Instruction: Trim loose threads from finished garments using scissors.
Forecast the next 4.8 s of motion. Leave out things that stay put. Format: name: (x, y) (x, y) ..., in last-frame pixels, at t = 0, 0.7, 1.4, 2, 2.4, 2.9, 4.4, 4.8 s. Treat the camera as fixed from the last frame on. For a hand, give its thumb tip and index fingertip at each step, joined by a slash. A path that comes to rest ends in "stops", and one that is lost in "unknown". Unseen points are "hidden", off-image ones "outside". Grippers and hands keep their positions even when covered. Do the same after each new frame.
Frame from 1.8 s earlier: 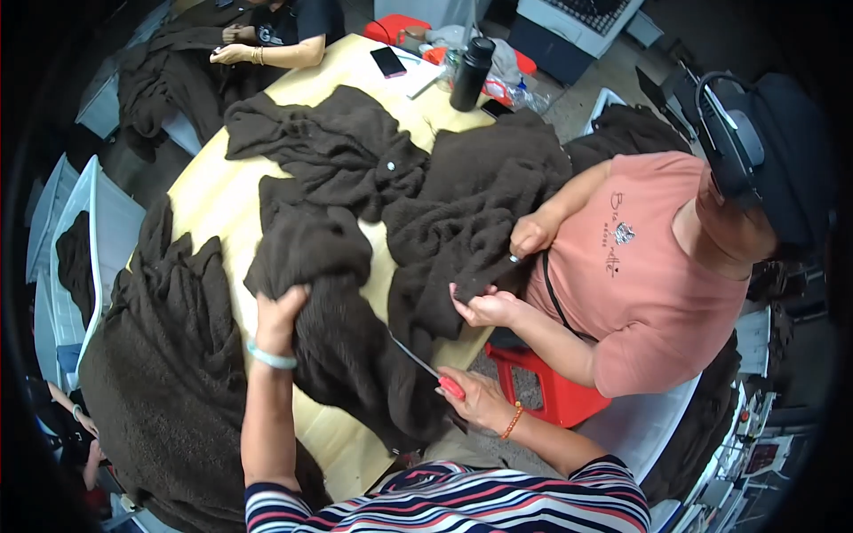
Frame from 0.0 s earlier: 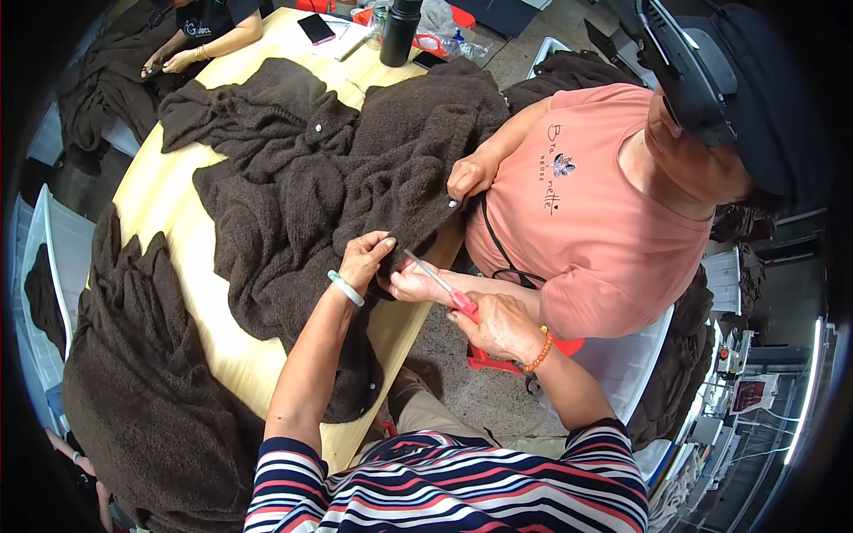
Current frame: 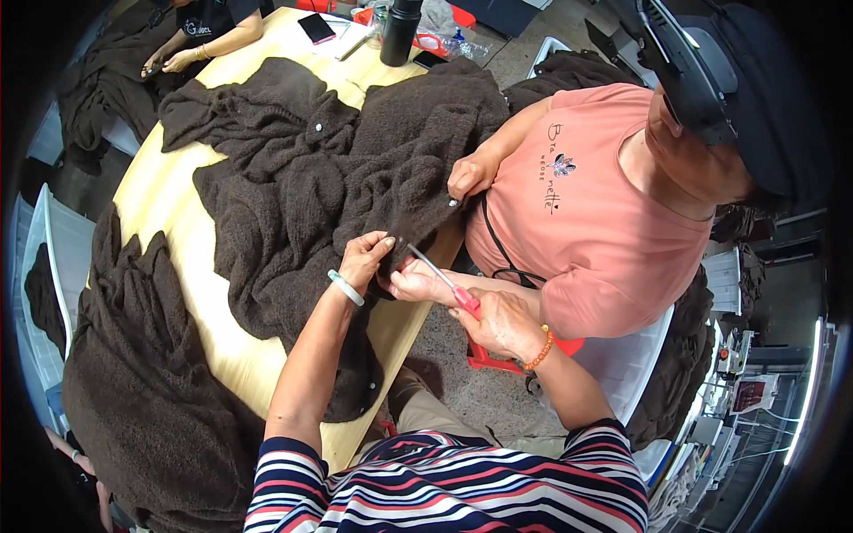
red-handled tool with long metal tip: (452, 286) (415, 348) (438, 344) (403, 338) (414, 327) (345, 305) (362, 250) (393, 221)
dark brown knit cardigan: (287, 264) (290, 264) (383, 112) (380, 170) stops
dark brown knit cardigan: (264, 117) (264, 117) (264, 117) (238, 106) (238, 112) (181, 222) (222, 276) (226, 295)
left hand: (393, 240)/(394, 241) (327, 316)/(280, 280) (504, 26)/outside (276, 109)/(249, 99) (287, 157)/(263, 148) (196, 294)/(174, 280) (315, 352)/(290, 317) (297, 390)/(279, 374)
right hand: (453, 315)/(469, 309) (427, 369)/(430, 352) (442, 361)/(450, 349) (412, 350)/(433, 345) (418, 339)/(436, 334) (366, 323)/(352, 292) (373, 268)/(378, 265) (394, 237)/(405, 235)

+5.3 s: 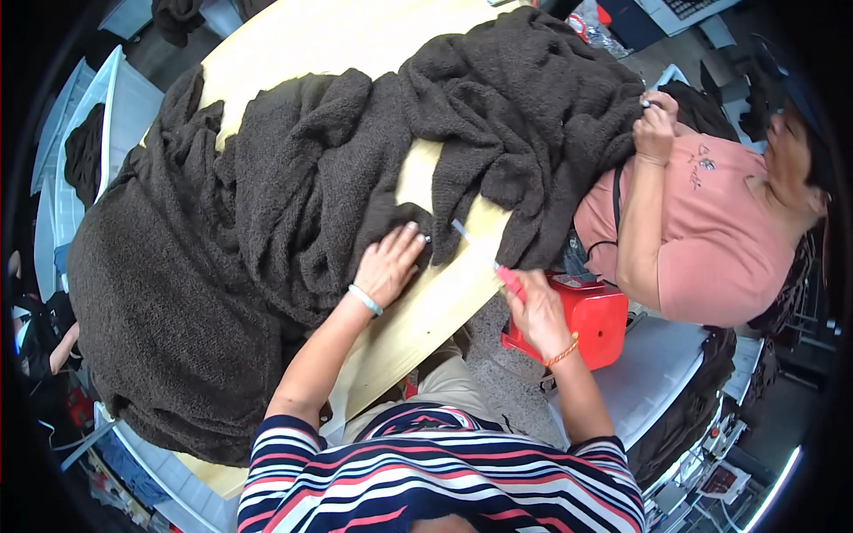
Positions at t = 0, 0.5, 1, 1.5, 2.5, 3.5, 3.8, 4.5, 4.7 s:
red-handled tool with long metal tip: (497, 266) (459, 294) (460, 321) (470, 296) (460, 332) (310, 248) (298, 183) (441, 196) (456, 213)
dark brown knit cardigan: (320, 193) (317, 184) (323, 180) (321, 183) (313, 193) (335, 226) (338, 217) (358, 210) (357, 210)
left hand: (412, 269)/(419, 242) (429, 276)/(428, 236) (430, 269)/(424, 237) (435, 277)/(440, 243) (422, 272)/(428, 243) (356, 332)/(332, 315) (341, 316)/(324, 300) (408, 304)/(389, 272) (385, 303)/(376, 288)
right hand: (506, 289)/(508, 272) (462, 317)/(479, 320) (456, 348)/(474, 346) (469, 325)/(485, 323) (464, 360)/(477, 353) (328, 274)/(323, 245) (318, 210)/(322, 194) (452, 224)/(452, 203) (465, 239)/(464, 214)

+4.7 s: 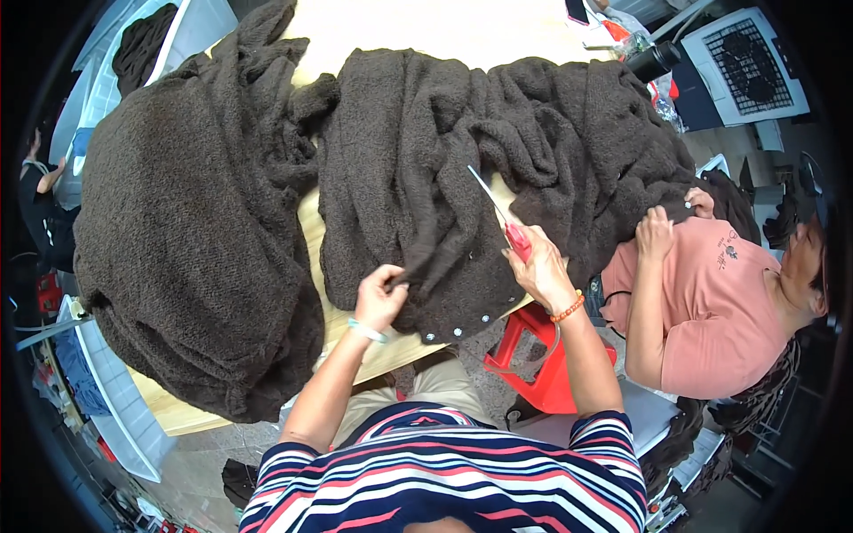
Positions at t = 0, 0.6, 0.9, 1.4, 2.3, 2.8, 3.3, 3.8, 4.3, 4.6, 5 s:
red-handled tool with long metal tip: (508, 224) (478, 265) (507, 266) (477, 260) (396, 240) (388, 232) (422, 285) (410, 311) (406, 305) (406, 305) (401, 313)
left hand: (408, 287)/(404, 271) (396, 259)/(386, 217) (393, 173)/(395, 159) (374, 249)/(362, 214) (397, 246)/(390, 216) (396, 245)/(389, 214) (387, 276)/(373, 240) (361, 302)/(349, 277) (358, 278)/(349, 257) (356, 281)/(346, 258) (357, 290)/(347, 265)
right hand: (508, 251)/(513, 228) (478, 292)/(484, 271) (504, 289)/(511, 270) (480, 284)/(484, 262) (409, 257)/(420, 250) (402, 245)/(414, 240) (439, 307)/(452, 296) (428, 329)/(429, 312) (421, 327)/(434, 317) (421, 325)/(431, 313) (416, 333)/(428, 323)

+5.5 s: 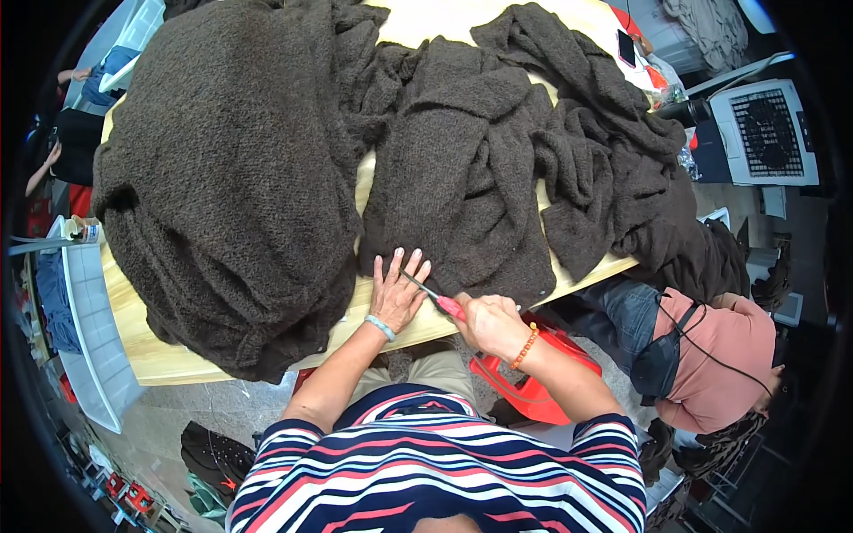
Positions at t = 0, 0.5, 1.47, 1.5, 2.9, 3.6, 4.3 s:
red-handled tool with long metal tip: (439, 298) (435, 285) (649, 270) (669, 267) (515, 252) (521, 273) (534, 244)
dark brown knit cardigan: (453, 173) (453, 173) (597, 176) (616, 173) (613, 191) stops
dark brown knit cardigan: (576, 69) (576, 69) (576, 69) (576, 69) (473, 146) (498, 157) (443, 170)
left hand: (423, 294)/(427, 263) (414, 303)/(417, 269) (636, 233)/(630, 205) (657, 227)/(651, 199) (364, 298)/(359, 274) (495, 206)/(502, 169) (469, 227)/(484, 205)
right hand: (454, 315)/(462, 305) (450, 309)/(459, 299) (640, 268)/(638, 266) (659, 262)/(656, 262) (510, 273)/(518, 255) (510, 294)/(517, 279) (535, 265)/(538, 248)

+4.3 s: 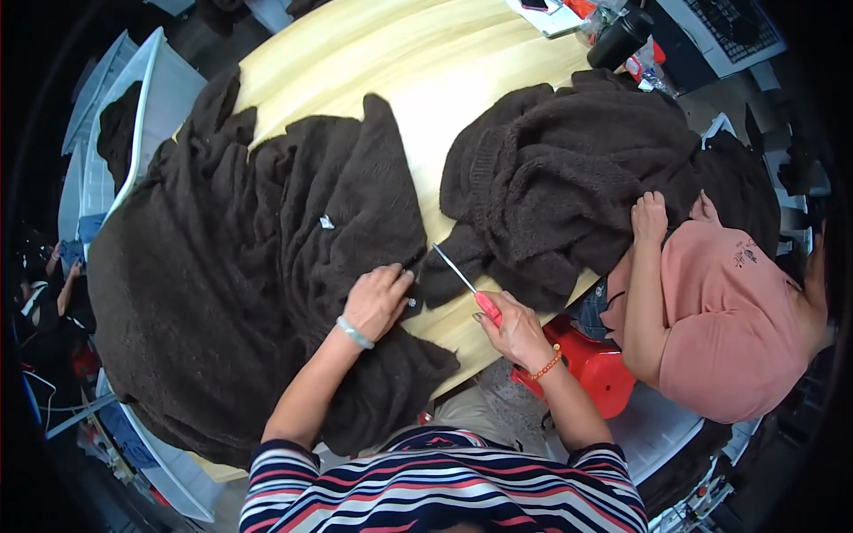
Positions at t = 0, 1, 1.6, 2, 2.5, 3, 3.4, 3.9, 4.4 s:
red-handled tool with long metal tip: (476, 294) (446, 274) (470, 329) (442, 287) (448, 311) (486, 331) (482, 333) (447, 295) (512, 286)
dark brown knit cardigan: (353, 260) (353, 260) (335, 251) (328, 242) (333, 252) (364, 260) (363, 282) (359, 235) (377, 238)
left hand: (404, 301)/(410, 274) (433, 308)/(440, 282) (393, 238)/(370, 206) (378, 218)/(363, 221) (385, 223)/(378, 217) (414, 243)/(405, 194) (385, 371)/(392, 354) (306, 261)/(277, 228) (317, 236)/(322, 231)
right hand: (482, 318)/(483, 296) (453, 299)/(464, 289) (477, 348)/(479, 330) (452, 309)/(460, 296) (461, 327)/(471, 323) (483, 353)/(489, 334) (479, 358)/(484, 336) (444, 318)/(452, 287) (489, 323)/(490, 293)

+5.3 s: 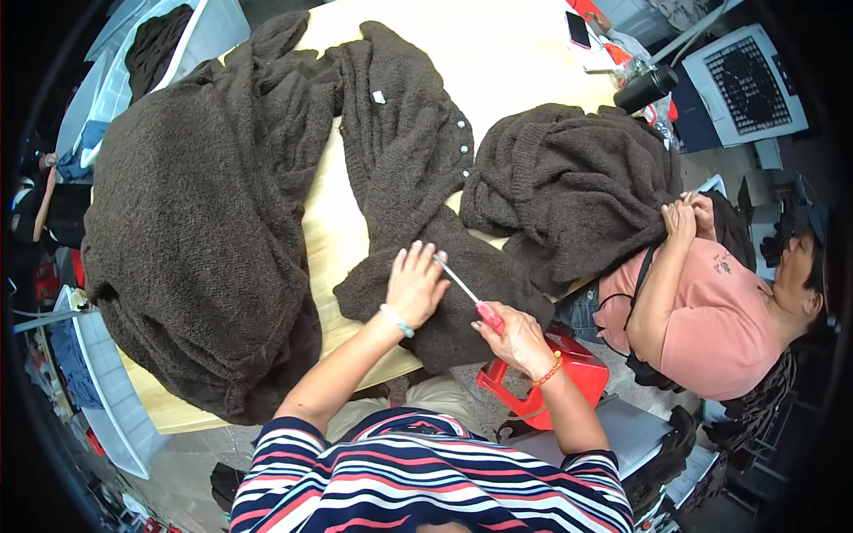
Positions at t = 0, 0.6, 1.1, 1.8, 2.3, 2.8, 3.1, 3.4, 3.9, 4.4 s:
red-handled tool with long metal tip: (480, 305) (468, 280) (384, 291) (444, 313) (466, 317) (561, 233) (596, 197) (507, 246) (365, 266) (293, 293)
dark brown knit cardigan: (413, 213) (412, 213) (412, 213) (412, 213) (415, 201) (586, 162) (558, 186) stops
dark brown knit cardigan: (200, 233) (200, 233) (200, 233) (200, 233) (200, 233) (200, 233) (200, 233) (200, 233) (202, 246) (185, 250)
left hand: (440, 281)/(440, 252) (450, 294)/(456, 267) (452, 296)/(460, 264) (391, 279)/(385, 248) (406, 232)/(388, 197) (673, 220)/(697, 191) (530, 226)/(529, 171) (318, 328)/(299, 278) (118, 345)/(119, 327) (182, 233)/(140, 194)
right hand: (479, 326)/(484, 306) (482, 297)/(494, 291) (410, 301)/(419, 289) (456, 330)/(462, 316) (475, 334)/(478, 319) (592, 224)/(599, 203) (590, 210)/(609, 190) (506, 271)/(511, 234) (367, 299)/(368, 258) (306, 325)/(297, 281)

